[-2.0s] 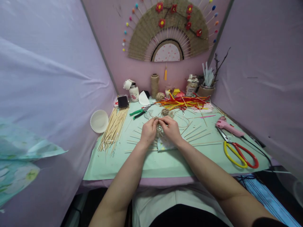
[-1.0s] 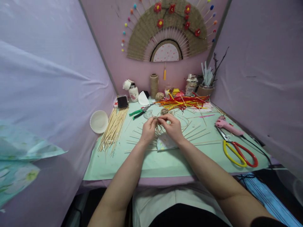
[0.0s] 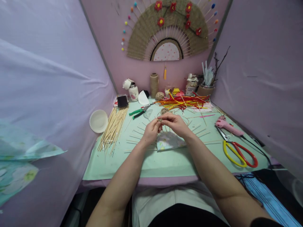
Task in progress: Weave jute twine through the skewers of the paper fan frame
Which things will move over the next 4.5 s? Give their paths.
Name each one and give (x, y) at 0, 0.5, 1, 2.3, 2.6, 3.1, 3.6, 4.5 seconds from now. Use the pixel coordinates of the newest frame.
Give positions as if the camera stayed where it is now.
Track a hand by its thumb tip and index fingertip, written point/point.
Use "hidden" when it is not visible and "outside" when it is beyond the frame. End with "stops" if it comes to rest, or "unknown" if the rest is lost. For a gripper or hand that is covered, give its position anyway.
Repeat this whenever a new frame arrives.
left hand: (161, 120)/(160, 127) (163, 121)/(164, 129) (158, 118)/(161, 128) (156, 120)/(161, 119) (153, 117)/(158, 118) (156, 118)/(162, 118) (152, 117)/(157, 119) (159, 119)/(159, 129)
right hand: (161, 121)/(158, 119) (161, 125)/(162, 123) (157, 122)/(159, 122) (159, 122)/(159, 124) (156, 123)/(154, 124) (161, 120)/(160, 122) (155, 125)/(151, 121) (160, 122)/(159, 121)

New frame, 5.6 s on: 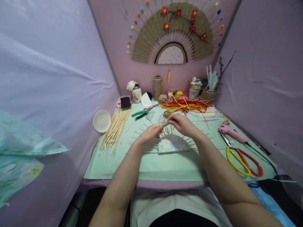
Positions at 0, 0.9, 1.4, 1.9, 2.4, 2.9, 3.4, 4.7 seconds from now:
jute twine bundle: (165, 124) (159, 120) (158, 123) (159, 122) (159, 122) (161, 123) (159, 123) (162, 122)
left hand: (164, 126)/(162, 133) (159, 124)/(159, 114) (159, 126)/(162, 122) (158, 123)/(160, 128) (159, 124)/(160, 128) (163, 123)/(163, 129) (161, 120)/(163, 125) (164, 123)/(164, 129)
right hand: (169, 121)/(168, 123) (160, 124)/(159, 125) (157, 123)/(159, 125) (160, 124)/(159, 121) (159, 124)/(159, 123) (162, 122)/(162, 123) (160, 124)/(160, 126) (165, 121)/(164, 121)

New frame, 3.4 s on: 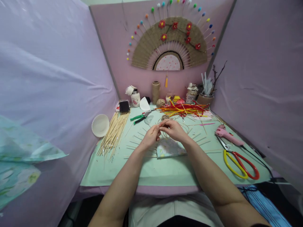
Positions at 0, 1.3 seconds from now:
right hand: (159, 128)/(159, 130) (164, 125)/(163, 126)

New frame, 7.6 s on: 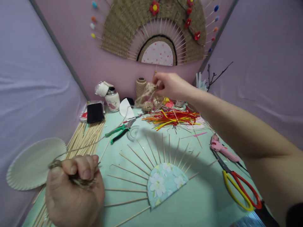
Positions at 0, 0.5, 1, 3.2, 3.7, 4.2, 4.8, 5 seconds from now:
jute twine bundle: (76, 177) (80, 175) (83, 173) hidden hidden hidden hidden hidden
small jute twine ball: (150, 90) (135, 108) (138, 113) stops
clear bottle with dark contents: hidden hidden hidden hidden hidden (184, 69) (138, 156) (139, 159)
black bottle cap: hidden hidden hidden hidden hidden (197, 60) (159, 146) (163, 153)
right hand: (155, 93)/(154, 85) (137, 111)/(138, 107) (153, 110)/(153, 111) unknown

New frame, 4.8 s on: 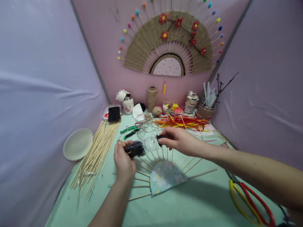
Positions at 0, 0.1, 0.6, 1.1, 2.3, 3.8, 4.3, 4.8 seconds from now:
clear bottle with dark contents: (143, 146) (144, 148) (141, 145) (146, 144) (159, 146) (170, 132) (147, 145) (152, 148)
black bottle cap: (160, 140) (163, 145) (202, 133) (200, 138) (200, 138) hidden (200, 138) (175, 132)
left hand: (123, 141)/(124, 145) (125, 140)/(127, 144) (130, 140)/(127, 143) (134, 139)/(134, 143) (141, 146)/(141, 150) (147, 146)/(147, 149) (143, 145)/(142, 140) (140, 142)/(141, 144)
right hand: (158, 141)/(161, 142) (161, 149)/(163, 147) (203, 135)/(199, 132) (175, 154)/(170, 130) (160, 145)/(154, 139) (172, 129)/(173, 122) (196, 133)/(191, 129) (181, 134)/(174, 127)

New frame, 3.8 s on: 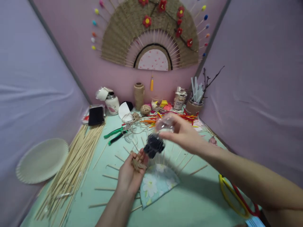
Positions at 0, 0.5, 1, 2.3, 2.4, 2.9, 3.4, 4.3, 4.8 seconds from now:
jute twine bundle: (137, 165) hidden hidden (133, 163) (130, 164) (129, 162) (128, 160) (135, 169) (146, 165)
clear bottle with dark contents: (159, 137) (134, 151) (140, 153) (166, 86) (192, 57) (192, 81) hidden hidden hidden
black bottle cap: hidden (190, 135) (164, 135) (189, 73) (208, 45) (195, 71) hidden hidden hidden
left hand: (135, 152)/(135, 156) (130, 151)/(129, 146) (127, 149)/(128, 151) (135, 151)/(133, 154) (134, 151)/(130, 156) unknown
right hand: (160, 133)/(161, 124) (186, 131)/(181, 127) (171, 139)/(162, 131) (186, 73)/(189, 70) (202, 46)/(209, 38) (190, 67)/(196, 69) (188, 62)/(195, 68) (139, 166)/(135, 169) (148, 163)/(148, 162)

